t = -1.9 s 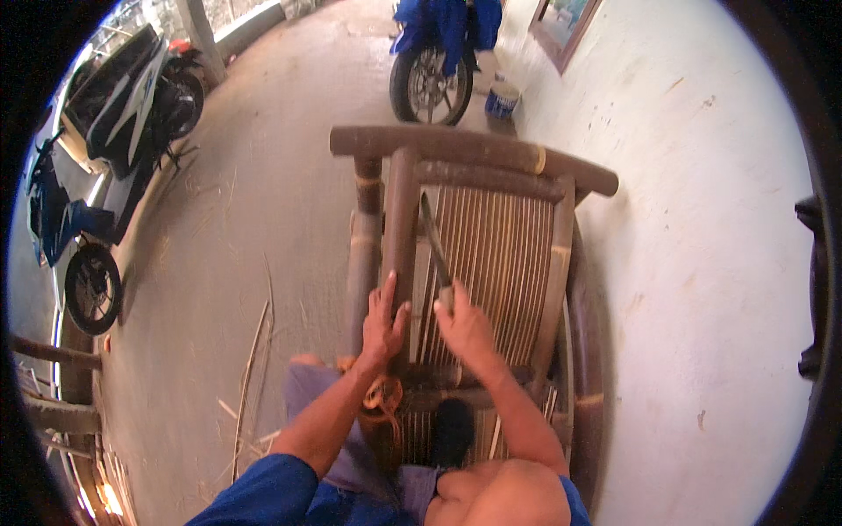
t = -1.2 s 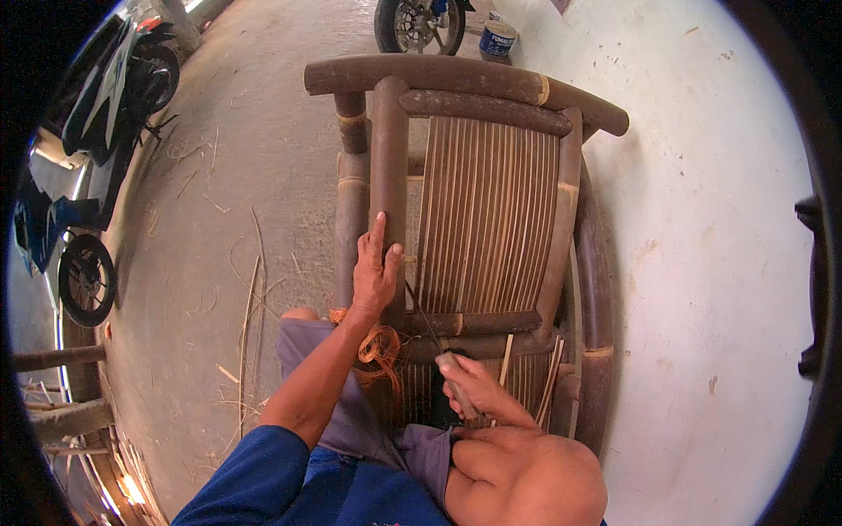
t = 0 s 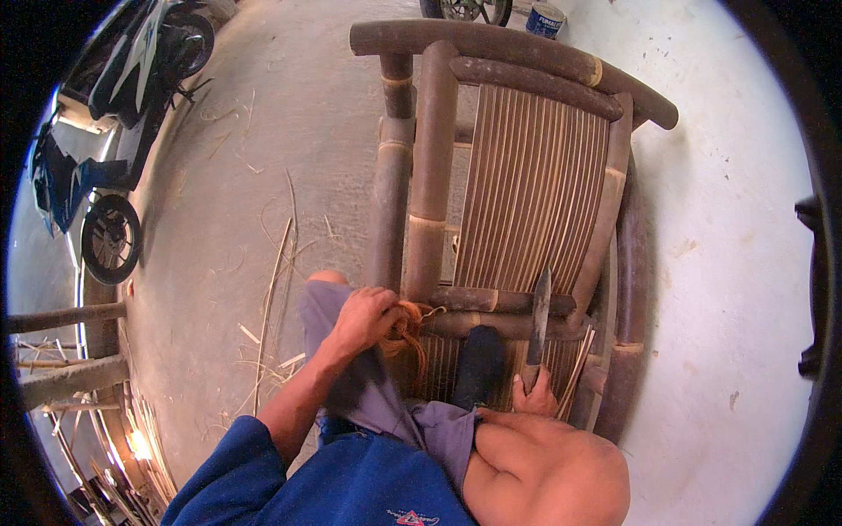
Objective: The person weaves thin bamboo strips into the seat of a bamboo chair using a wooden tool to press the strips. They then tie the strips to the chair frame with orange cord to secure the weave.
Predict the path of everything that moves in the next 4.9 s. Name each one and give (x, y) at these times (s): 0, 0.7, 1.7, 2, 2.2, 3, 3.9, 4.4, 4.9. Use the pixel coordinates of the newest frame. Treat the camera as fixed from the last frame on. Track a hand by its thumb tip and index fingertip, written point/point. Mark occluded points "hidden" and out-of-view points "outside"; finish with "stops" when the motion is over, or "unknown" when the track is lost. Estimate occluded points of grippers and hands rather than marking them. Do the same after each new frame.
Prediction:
bundle of orange cord: (404, 325) (405, 307) (423, 342) (411, 346) stops
thin strand of orange cord: hidden hidden hidden (403, 273) (395, 283) (369, 272) (422, 272) (436, 279) (433, 281)
left hand: (396, 314)/(395, 301) (398, 295)/(401, 285) (426, 360)/(421, 344) (401, 298)/(390, 246) (393, 291)/(404, 303) (309, 273)/(309, 281) (415, 280)/(416, 265) (410, 281)/(408, 291) (407, 282)/(407, 293)
right hand: (517, 377)/(541, 365) (431, 293)/(438, 278) (777, 200)/(760, 189) (417, 273)/(427, 268) (397, 278)/(416, 274) (427, 278)/(430, 285) (421, 275)/(426, 289) (462, 273)/(463, 283) (464, 273)/(466, 268)

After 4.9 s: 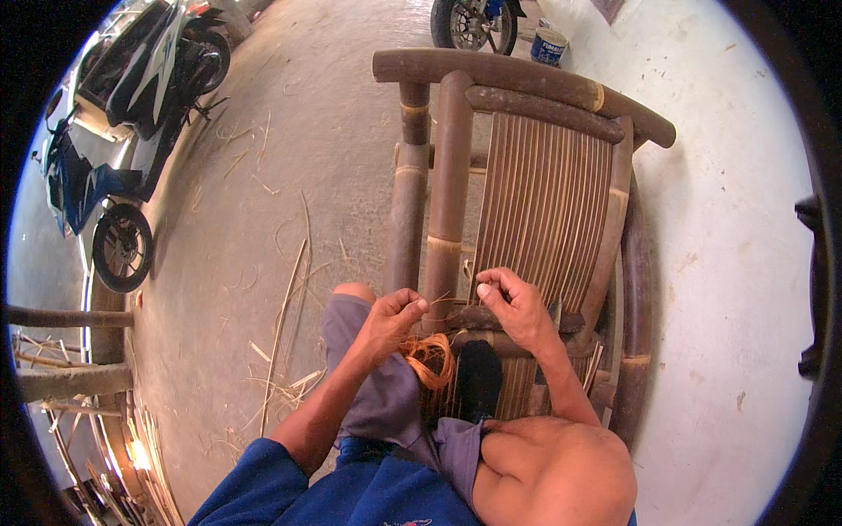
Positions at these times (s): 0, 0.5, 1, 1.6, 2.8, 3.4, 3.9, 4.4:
thin strand of orange cord: (450, 299) (447, 302) (435, 320) (436, 321) (459, 303) (457, 280) (456, 248) (456, 267)
left hand: (425, 300)/(425, 311) (421, 301)/(423, 313) (414, 301)/(418, 315) (418, 302)/(425, 315) (447, 301)/(445, 293) (445, 277)/(439, 279) (439, 224)/(431, 221) (445, 256)/(443, 254)
right hand: (480, 290)/(481, 286) (471, 305)/(475, 306) (452, 333)/(459, 331) (451, 330)/(457, 328) (457, 308)/(468, 310) (469, 280)/(472, 287) (467, 271)/(468, 274) (428, 278)/(446, 256)

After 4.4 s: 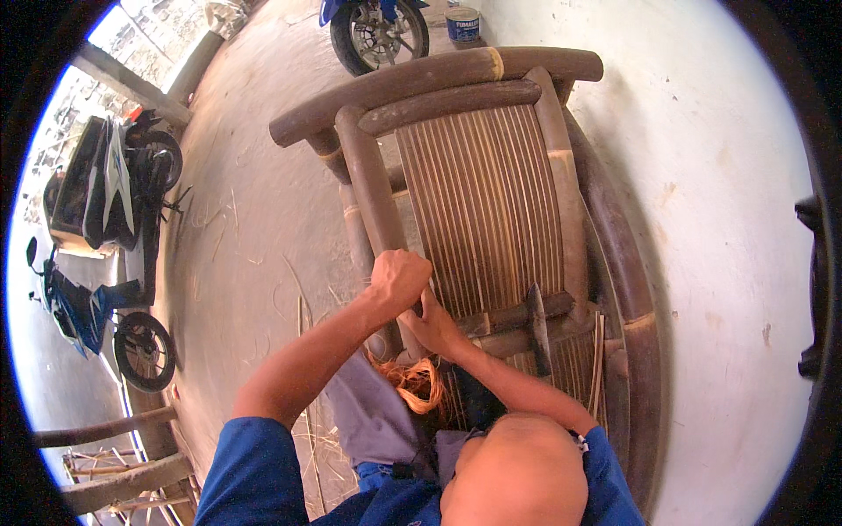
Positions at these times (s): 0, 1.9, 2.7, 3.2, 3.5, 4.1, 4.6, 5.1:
left hand: (412, 281)/(410, 279) (428, 301)/(429, 297) (418, 297)/(423, 304) (425, 292)/(427, 307) (421, 291)/(417, 286) (422, 299)/(427, 310) (422, 299)/(429, 308) (421, 300)/(422, 305)
right hand: (400, 307)/(416, 279) (436, 305)/(444, 303) (426, 287)/(424, 293) (427, 288)/(425, 280) (429, 286)/(433, 281) (439, 300)/(441, 293) (430, 297)/(428, 304) (432, 287)/(434, 299)

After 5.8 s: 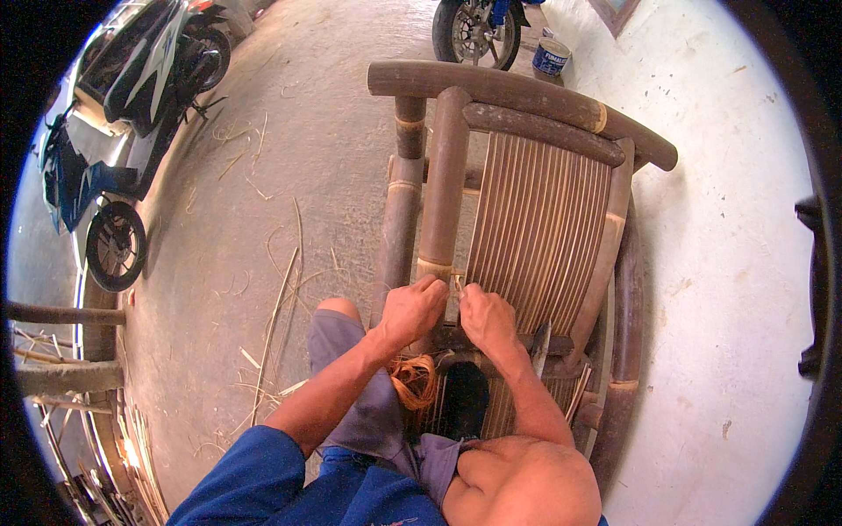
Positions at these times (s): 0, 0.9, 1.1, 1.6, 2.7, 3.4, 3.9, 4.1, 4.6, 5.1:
thin strand of orange cord: (454, 285) (452, 283) (457, 280) (449, 268) (442, 315) (457, 316) (481, 310) (509, 320) (508, 331) (508, 331)
left hand: (444, 300)/(441, 294) (446, 287)/(445, 279) (443, 274)/(447, 260) (447, 240)/(417, 192) (406, 237)/(431, 254) (405, 240)/(440, 264) (412, 252)/(430, 269) (416, 251)/(431, 267) (426, 254)/(436, 266) (428, 254)/(436, 266)
right hand: (462, 296)/(470, 301) (456, 292)/(448, 285) (454, 305)/(457, 285) (445, 304)/(458, 261) (441, 331)/(436, 330) (427, 369)/(445, 376) (494, 341)/(503, 339) (543, 375)/(545, 374) (627, 406)/(596, 424) (656, 255)/(666, 249)

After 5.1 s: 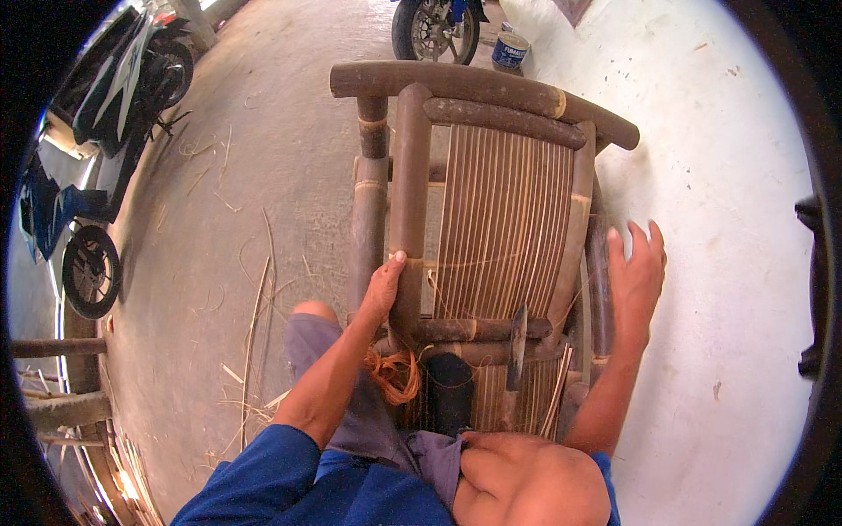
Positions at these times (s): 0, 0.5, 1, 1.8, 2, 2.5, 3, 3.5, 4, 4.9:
thin strand of orange cord: (474, 270) (437, 294) (434, 297) (431, 293) (422, 306) (411, 333) (448, 310) (451, 292) (431, 294) (382, 292)
left hand: (399, 250)/(408, 262) (399, 253)/(410, 266) (396, 253)/(408, 267) (415, 302)/(404, 287) (409, 296)/(407, 287) (413, 289)/(417, 308) (324, 278)/(333, 285) (296, 281)/(307, 276) (280, 282)/(294, 279) (214, 321)/(204, 312)
right hand: (624, 228)/(634, 223) (435, 307)/(440, 310) (402, 338)/(422, 347) (441, 314)/(450, 313) (435, 314)/(443, 313) (413, 362)/(419, 359) (553, 295)/(556, 302) (553, 281)/(547, 296) (540, 269)/(539, 285) (391, 362)/(405, 351)

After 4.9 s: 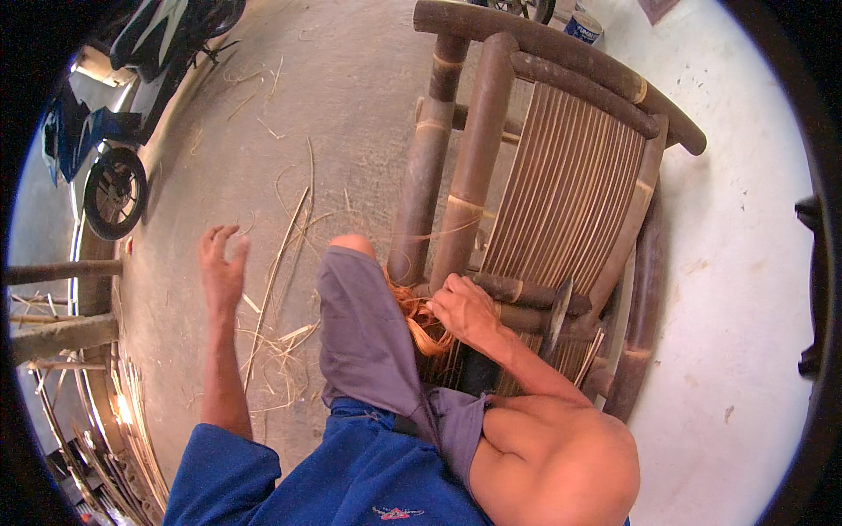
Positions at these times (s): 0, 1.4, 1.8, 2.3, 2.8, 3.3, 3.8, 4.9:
bundle of orange cord: (424, 323) (443, 341) (446, 308) stops
thin strand of orange cord: (428, 237) (469, 231) (443, 277) (410, 245) (434, 258) (466, 267) (462, 266) (465, 273)
left hand: (243, 241)/(234, 232) (451, 338)/(452, 310) (445, 289)/(450, 288) (315, 232)/(304, 239) (305, 232)/(295, 205) (454, 268)/(448, 268) (430, 261)/(427, 267) (392, 238)/(394, 246)
right hand: (427, 310)/(442, 301) (792, 205)/(781, 191) (445, 278)/(453, 278) (479, 263)/(476, 277) (457, 264)/(453, 283) (475, 265)/(470, 284) (489, 271)/(487, 280) (554, 296)/(554, 300)

